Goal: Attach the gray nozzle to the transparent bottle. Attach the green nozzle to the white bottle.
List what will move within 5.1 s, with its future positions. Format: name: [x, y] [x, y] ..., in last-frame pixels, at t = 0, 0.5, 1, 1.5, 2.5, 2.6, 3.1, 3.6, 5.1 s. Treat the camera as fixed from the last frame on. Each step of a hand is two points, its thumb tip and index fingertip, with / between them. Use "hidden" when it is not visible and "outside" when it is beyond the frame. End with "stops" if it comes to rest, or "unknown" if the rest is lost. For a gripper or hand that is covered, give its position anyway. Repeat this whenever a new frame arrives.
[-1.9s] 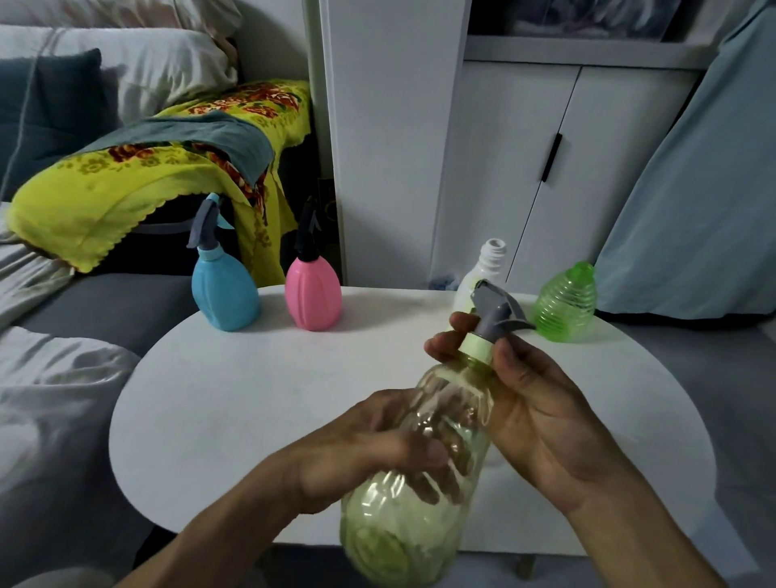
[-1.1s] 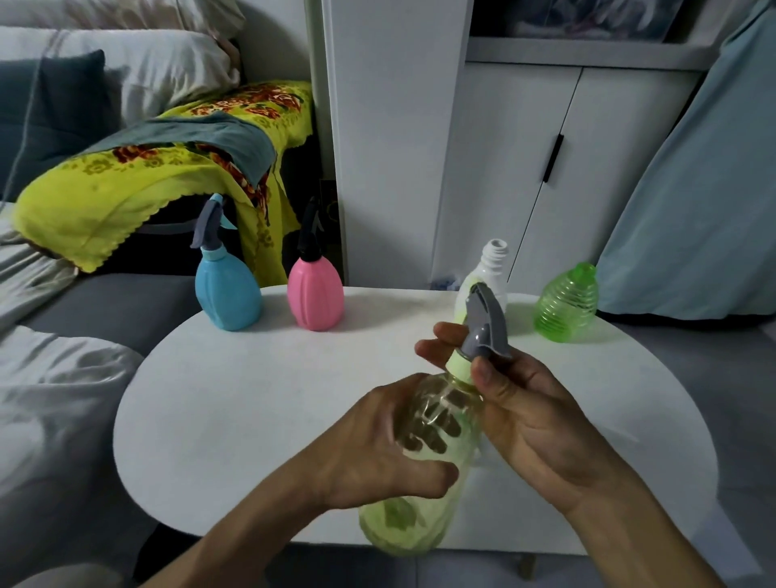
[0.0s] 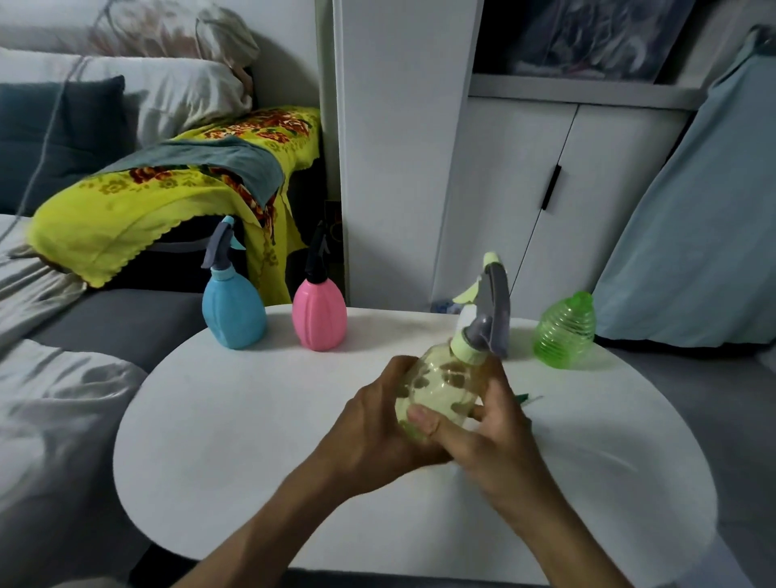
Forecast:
transparent yellowish bottle: [436, 390] [384, 302] [382, 303] [398, 309] stops
gray spray nozzle: [487, 309] [430, 226] [404, 243] stops
white bottle: [467, 318] [467, 318] [467, 318] [467, 318] [426, 346] [414, 352] [357, 357] [362, 368] [377, 397]
green and clear spray nozzle: hidden [447, 455] [447, 455] [447, 455] [447, 455] [447, 455] [426, 446] [615, 304] [466, 359]
left hand: [467, 447]/[432, 371] [379, 383]/[349, 321] [389, 377]/[372, 316] [404, 388]/[395, 324] [451, 410]/[417, 317] [441, 411]/[415, 329] [377, 410]/[354, 339] [351, 419]/[340, 344] [368, 443]/[372, 367]
right hand: [413, 417]/[438, 352] [389, 308]/[429, 271] [383, 312]/[419, 284] [391, 349]/[420, 322] [422, 345]/[426, 320] [425, 349]/[423, 324] [432, 464]/[413, 404] [612, 310]/[608, 298] [439, 402]/[448, 328]

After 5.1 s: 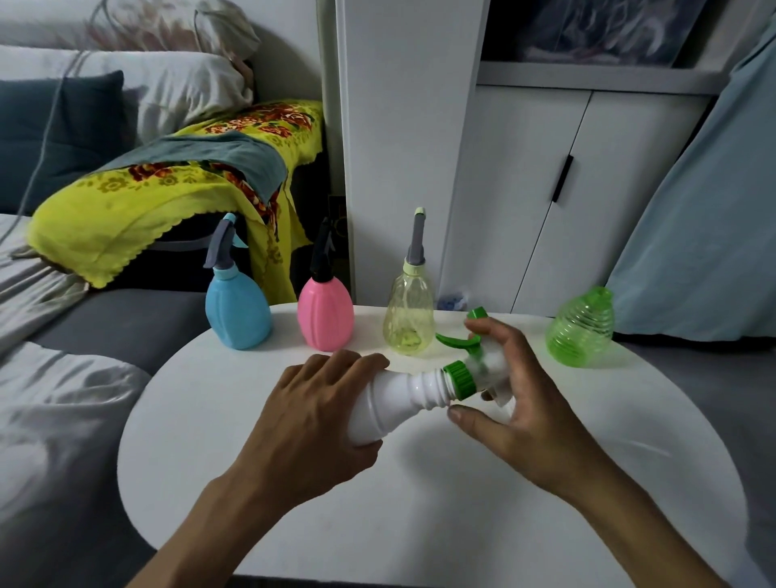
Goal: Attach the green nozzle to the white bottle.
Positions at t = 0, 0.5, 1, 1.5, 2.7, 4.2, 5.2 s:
white bottle: [388, 401] [383, 417] [380, 423] [386, 406] [394, 409] [444, 421] [451, 439]
green and clear spray nozzle: [481, 361] [467, 363] [474, 405] [488, 395] [493, 408] [511, 317] [511, 312]
left hand: [379, 451]/[382, 371] [385, 474]/[388, 392] [369, 473]/[387, 394] [364, 443]/[376, 369] [370, 445]/[384, 374] [473, 486]/[450, 391] [473, 484]/[456, 403]
right hand: [454, 407]/[463, 329] [459, 393]/[453, 331] [452, 430]/[451, 396] [455, 412]/[460, 378] [461, 422]/[463, 367] [496, 351]/[478, 333] [498, 352]/[464, 336]

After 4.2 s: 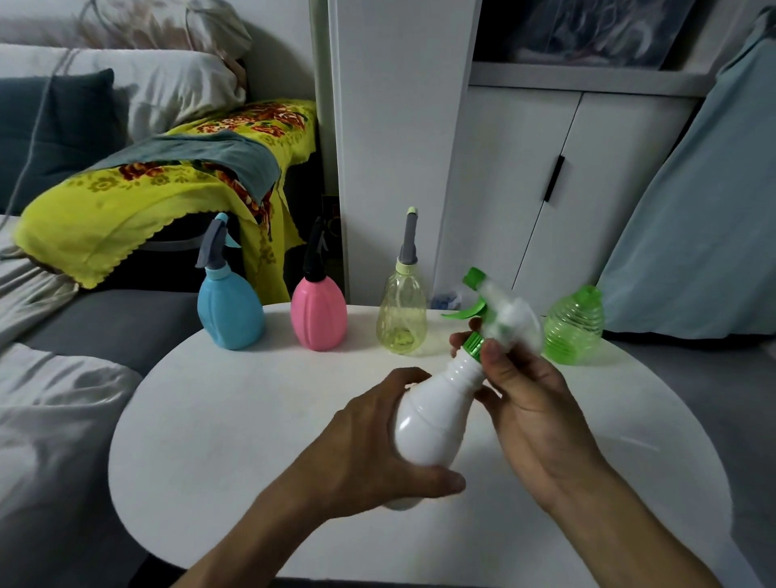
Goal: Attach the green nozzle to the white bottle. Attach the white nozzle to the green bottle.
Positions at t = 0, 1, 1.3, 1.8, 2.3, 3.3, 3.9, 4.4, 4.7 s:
white bottle: [433, 418] [439, 436] [423, 403] [488, 304] [480, 318] [486, 314] stops
green and clear spray nozzle: [500, 315] [498, 311] [471, 305] [535, 216] [500, 248] stops
green ribbed bottle: [572, 326] [572, 326] [572, 326] [572, 326] [572, 326] [583, 317] [487, 383] [430, 398] [426, 395]
left hand: [464, 483]/[441, 390] [464, 481]/[448, 401] [452, 449]/[424, 384] [430, 394]/[411, 346] [428, 403]/[418, 356] [432, 413]/[432, 369] [488, 433]/[427, 309] [460, 428]/[421, 339] [459, 432]/[418, 338]
right hand: [486, 349]/[468, 331] [487, 350]/[455, 335] [421, 396]/[424, 351] [492, 286]/[511, 265] [476, 304]/[497, 286] [547, 318]/[600, 297] [477, 373]/[470, 319] [523, 398]/[513, 364] [526, 413]/[537, 408]

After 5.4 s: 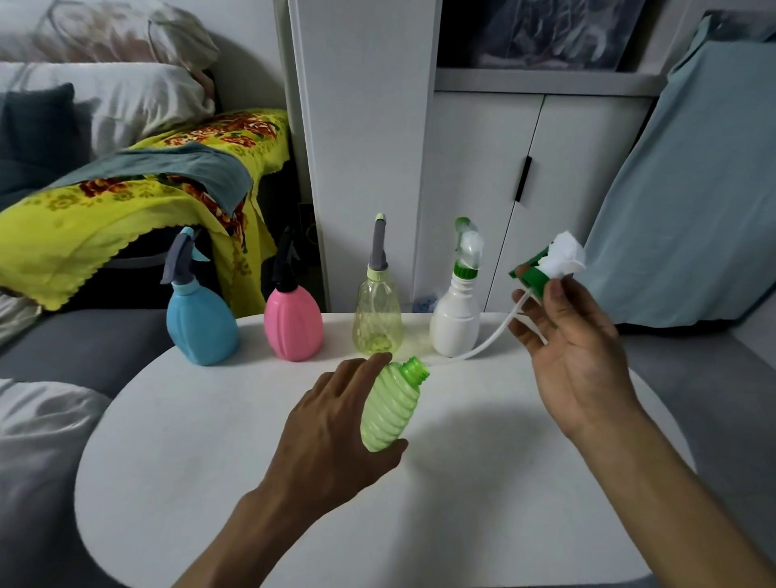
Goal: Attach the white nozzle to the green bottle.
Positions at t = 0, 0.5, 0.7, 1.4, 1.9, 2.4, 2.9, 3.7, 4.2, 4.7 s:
green ribbed bottle: [389, 405] [384, 403] [375, 408] [360, 431] [354, 433] [361, 427] [365, 422] [380, 400] [406, 470] [394, 456]
white spray nozzle with green trigger: [553, 263] [444, 345] [436, 357] [429, 396] [422, 407] [432, 408] [430, 397] [449, 389] [451, 334] [434, 310]
left hand: [409, 452]/[385, 357] [401, 449]/[384, 351] [387, 450]/[376, 356] [370, 471]/[379, 375] [366, 472]/[382, 375] [363, 462]/[377, 375] [364, 464]/[382, 374] [389, 446]/[384, 361] [401, 442]/[429, 391] [384, 411]/[414, 393]
right hand: [551, 284]/[541, 269] [427, 361]/[458, 317] [414, 376]/[423, 335] [401, 417]/[400, 380] [403, 430]/[395, 404] [400, 408]/[396, 376] [397, 417]/[396, 373] [410, 390]/[420, 363] [472, 332]/[426, 306] [441, 345]/[415, 331]

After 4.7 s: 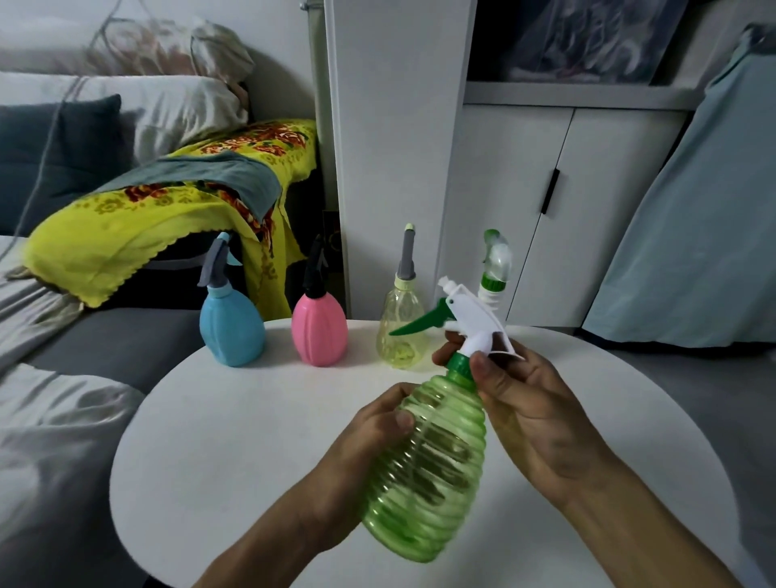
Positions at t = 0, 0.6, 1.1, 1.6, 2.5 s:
green ribbed bottle: [427, 467] [445, 444] [441, 430] [604, 317] [563, 332]
white spray nozzle with green trigger: [470, 323] [491, 318] [484, 309] [652, 233] [582, 276]
left hand: [418, 421]/[445, 404] [446, 459]/[465, 430] [453, 447]/[441, 391] [417, 384]/[417, 370] [411, 387]/[409, 369]
right hand: [478, 358]/[449, 342] [489, 346]/[460, 337] [455, 383]/[443, 328] [584, 310]/[632, 268] [547, 346]/[609, 310]

